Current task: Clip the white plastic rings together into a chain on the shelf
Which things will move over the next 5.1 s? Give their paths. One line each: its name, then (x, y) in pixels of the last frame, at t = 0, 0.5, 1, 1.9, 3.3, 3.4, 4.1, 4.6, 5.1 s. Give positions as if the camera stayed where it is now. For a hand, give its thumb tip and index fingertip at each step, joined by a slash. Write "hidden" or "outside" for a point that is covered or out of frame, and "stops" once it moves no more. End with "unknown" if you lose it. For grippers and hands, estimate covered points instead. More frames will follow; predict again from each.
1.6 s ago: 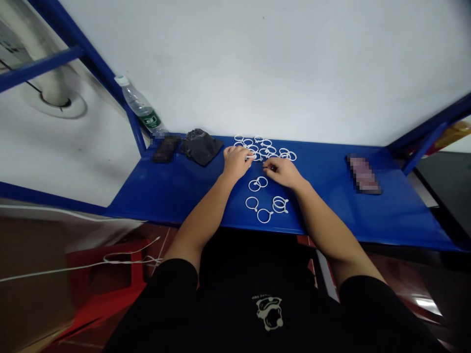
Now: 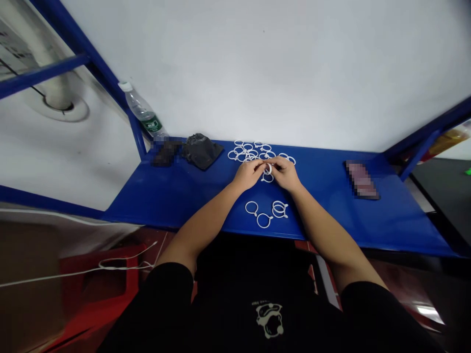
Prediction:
white plastic ring: (268, 168) (266, 166) (261, 169) (252, 160) hidden hidden hidden hidden hidden
white plastic ring: (262, 169) (261, 166) (257, 167) (250, 161) hidden hidden hidden hidden hidden
white plastic ring: (263, 221) (263, 221) (263, 221) (263, 221) (261, 202) (258, 196) stops
pair of white plastic rings: (279, 209) (279, 209) (279, 209) (279, 209) (273, 191) (269, 185) (265, 183) stops
left hand: (263, 165)/(265, 168) (262, 166)/(265, 163) (256, 168)/(259, 170) (253, 160)/(257, 157) (280, 197)/(279, 192) (275, 190)/(275, 187) (269, 172)/(274, 167) (268, 170)/(270, 167) (265, 170)/(270, 160)
right hand: (265, 164)/(261, 164) (267, 167)/(263, 165) (262, 172)/(259, 173) (264, 177)/(261, 178) (282, 157)/(277, 155) (283, 156)/(277, 155) (283, 162)/(275, 162) (276, 163)/(269, 160) (270, 170)/(264, 169)

